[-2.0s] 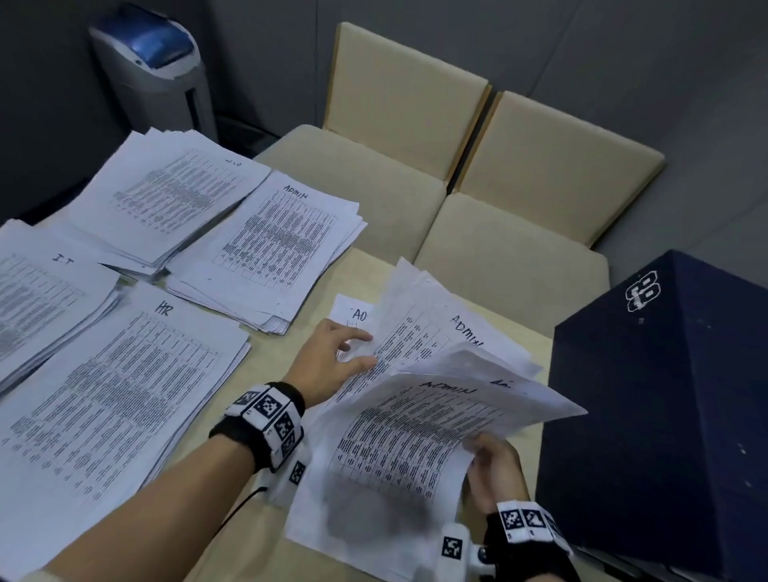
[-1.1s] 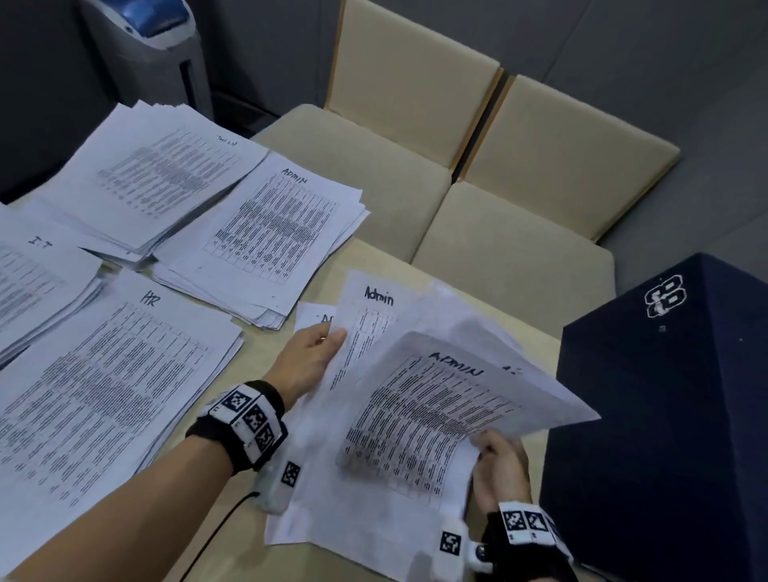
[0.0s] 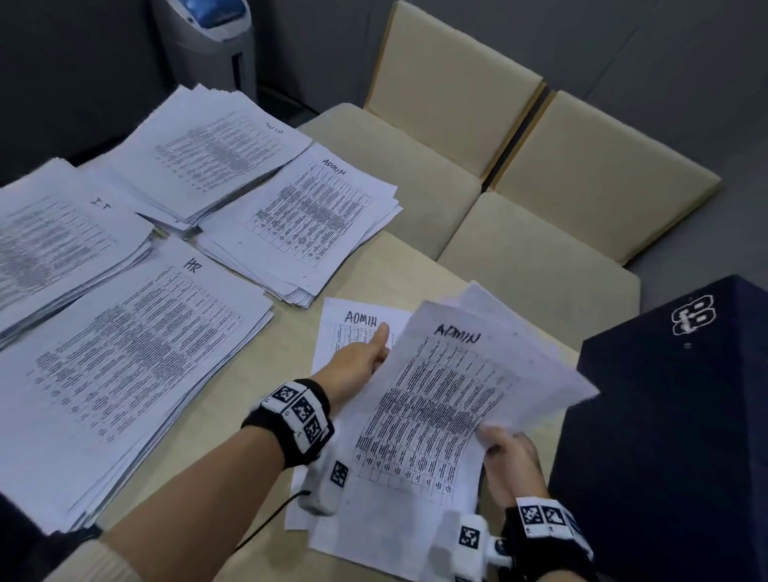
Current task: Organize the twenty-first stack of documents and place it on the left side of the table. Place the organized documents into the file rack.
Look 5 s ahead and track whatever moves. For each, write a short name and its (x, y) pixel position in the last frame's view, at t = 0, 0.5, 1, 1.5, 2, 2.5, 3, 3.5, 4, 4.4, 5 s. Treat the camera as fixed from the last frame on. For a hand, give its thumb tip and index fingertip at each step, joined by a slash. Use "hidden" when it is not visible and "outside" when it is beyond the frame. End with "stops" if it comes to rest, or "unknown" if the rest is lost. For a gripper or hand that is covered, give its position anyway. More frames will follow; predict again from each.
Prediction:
thin bunch of ADMIN sheets: (426, 426) (412, 438) (414, 449) (416, 433) (412, 411) (447, 264) (389, 245) (311, 213) hidden hidden hidden
HR document stack: (126, 360) (126, 360) (126, 360) (126, 360) (126, 360) (126, 360) (126, 360) (126, 360) (126, 360) (108, 364) (139, 376)
left hand: (389, 322)/(392, 371) (336, 367)/(313, 355) (350, 379)/(357, 387) (360, 317)/(360, 333) (357, 303)/(391, 333) (388, 274)/(346, 237) (322, 270)/(311, 263) (265, 210)/(264, 188) (162, 264)/(156, 248) (124, 317)/(109, 278) (129, 338)/(107, 306)
right hand: (472, 426)/(484, 427) (474, 437)/(481, 428) (481, 450)/(483, 445) (484, 444)/(491, 432) (472, 408)/(479, 403) (499, 311)/(502, 295) (414, 279)/(421, 279) (333, 350)/(336, 350) (319, 348)/(328, 350) (219, 368)/(239, 370) (197, 374)/(220, 379)

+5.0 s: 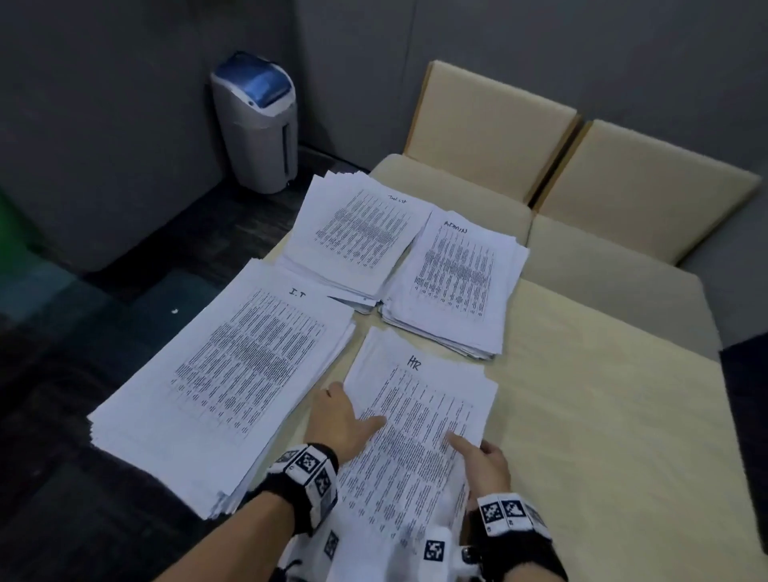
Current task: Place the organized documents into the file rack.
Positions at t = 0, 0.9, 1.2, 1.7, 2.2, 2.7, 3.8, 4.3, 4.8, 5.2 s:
HR document stack: (408, 444) outside outside (704, 400) (678, 396) (712, 438) outside outside outside outside
left hand: (386, 411)/(341, 383) outside/(714, 361) (751, 361)/(720, 344) (601, 348)/(593, 335) (609, 351)/(589, 332) (640, 379)/(634, 378) (692, 530)/(685, 547) outside outside outside
right hand: (446, 434)/(456, 436) outside outside outside (749, 459)/outside (755, 519)/(760, 504) outside outside outside outside

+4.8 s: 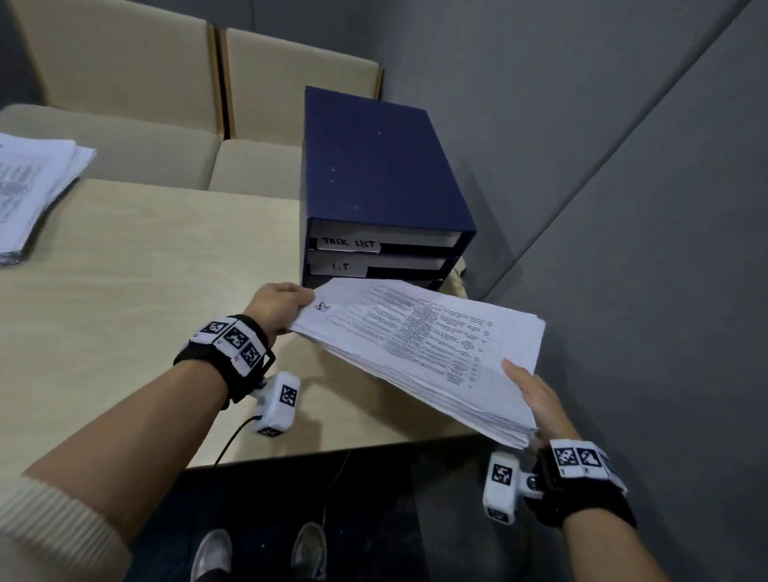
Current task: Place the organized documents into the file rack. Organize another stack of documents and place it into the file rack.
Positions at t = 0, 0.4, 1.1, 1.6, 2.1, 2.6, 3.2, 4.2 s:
HR document stack: (420, 342) (399, 328) hidden hidden hidden hidden hidden hidden
ADMIN document stack: (26, 192) (26, 192) (26, 192) (26, 192) (26, 192) (7, 208) (55, 213) outside
left hand: (312, 294)/(312, 300) (292, 333)/(290, 348) (204, 342)/(205, 357) (76, 277)/(78, 292) outside outside outside outside
right hand: (505, 360)/(489, 357) (442, 360)/(431, 358) (357, 296)/(355, 287) (204, 285)/(203, 284) (69, 213)/(57, 232) (30, 196)/(27, 206) (37, 199)/(56, 190) outside/(62, 156)

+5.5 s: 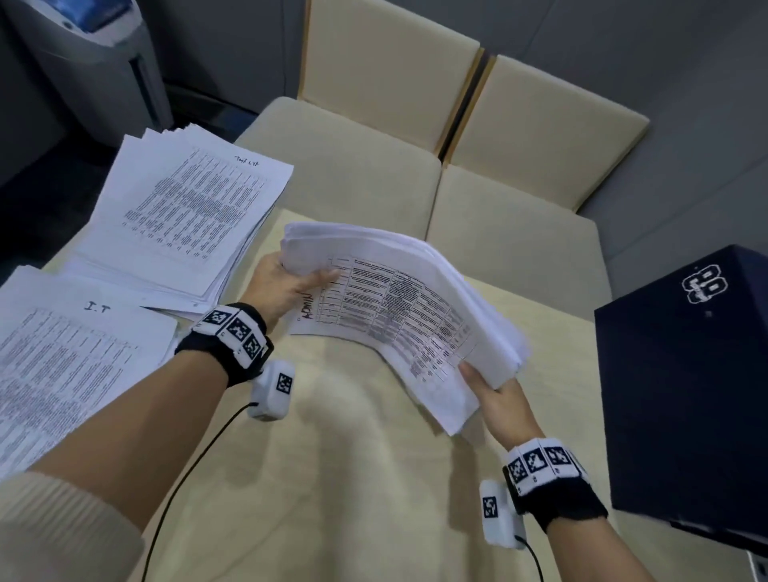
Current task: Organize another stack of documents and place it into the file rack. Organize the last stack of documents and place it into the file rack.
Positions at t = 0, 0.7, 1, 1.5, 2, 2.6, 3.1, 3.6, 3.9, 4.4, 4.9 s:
ADMIN document stack: (402, 312) (474, 441) (544, 507) outside outside (719, 577) hidden hidden hidden hidden hidden
I.T document stack: (66, 366) (66, 366) (66, 366) (66, 366) (66, 366) (66, 366) (66, 366) (66, 366) (66, 366) (52, 421) (80, 451)
left hand: (338, 275)/(327, 258) (406, 373)/(401, 372) (478, 429)/(468, 426) outside outside (576, 562)/(572, 571) (545, 570)/(537, 575) (333, 461)/(331, 468) (110, 403)/(113, 403) (18, 350)/outside (24, 380)/outside
right hand: (465, 365)/(460, 361) (561, 526)/(559, 489) outside/(643, 561) outside outside outside (662, 552)/(650, 538) (482, 492)/(474, 488) (303, 444)/(292, 449) (156, 410)/(165, 401) (128, 399)/(168, 393)

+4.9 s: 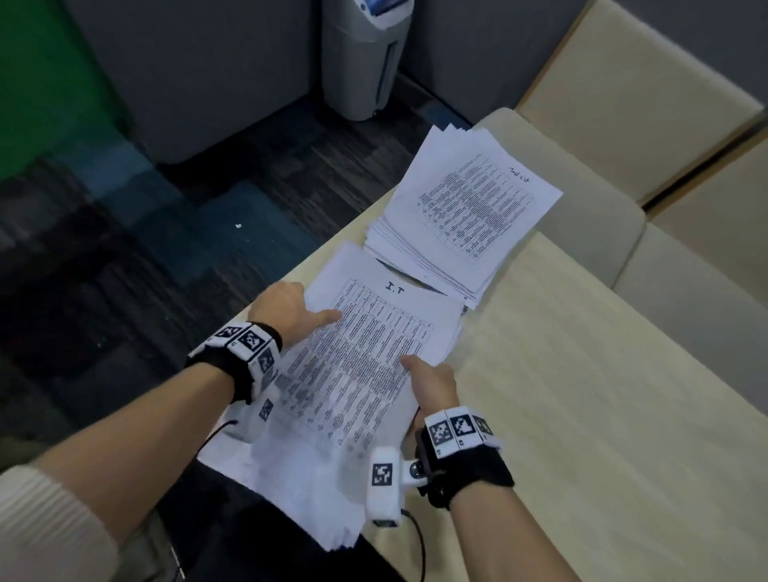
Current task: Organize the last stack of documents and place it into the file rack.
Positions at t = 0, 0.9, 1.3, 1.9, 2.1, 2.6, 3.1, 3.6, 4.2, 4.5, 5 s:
I.T document stack: (342, 378) outside (719, 421) (748, 408) (681, 437) (675, 414) (721, 483) outside outside outside outside
left hand: (342, 309)/(298, 302) outside outside/(753, 412) (644, 395)/(634, 361) (686, 407)/(666, 372) (689, 382)/(669, 369) (733, 414)/(695, 407) outside outside outside outside
right hand: (405, 358)/(421, 363) outside (761, 552)/outside outside outside (767, 525)/outside outside outside outside outside outside

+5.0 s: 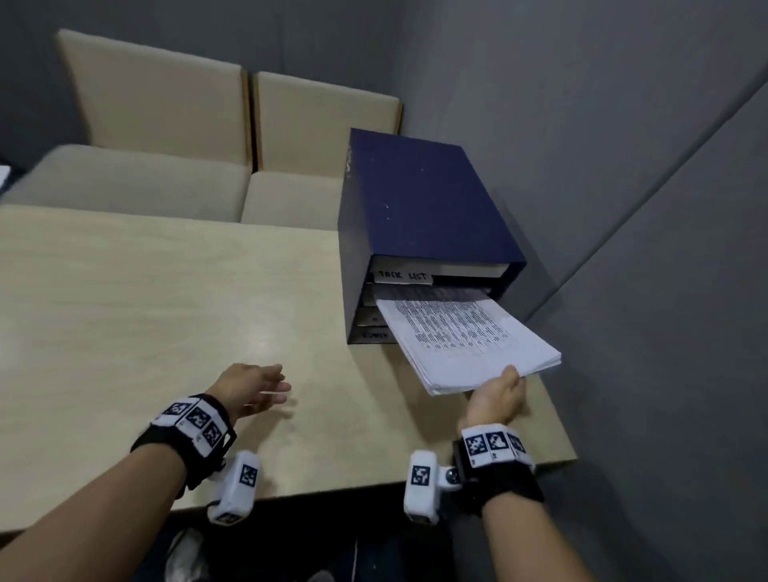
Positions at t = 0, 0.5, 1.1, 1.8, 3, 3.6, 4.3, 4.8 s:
Task List document stack: (4, 176) (4, 176) (4, 176) outside outside outside (32, 161) (92, 200)
left hand: (281, 368)/(281, 382) (171, 382)/(175, 388) (30, 339)/(35, 353) outside outside outside (27, 183)/(27, 164) (49, 218)/(33, 215)
right hand: (508, 366)/(494, 362) (408, 311)/(402, 299) (214, 347)/(210, 349) outside outside/(5, 239) (68, 280)/(101, 280) (118, 223)/(128, 210) (186, 251)/(200, 247)

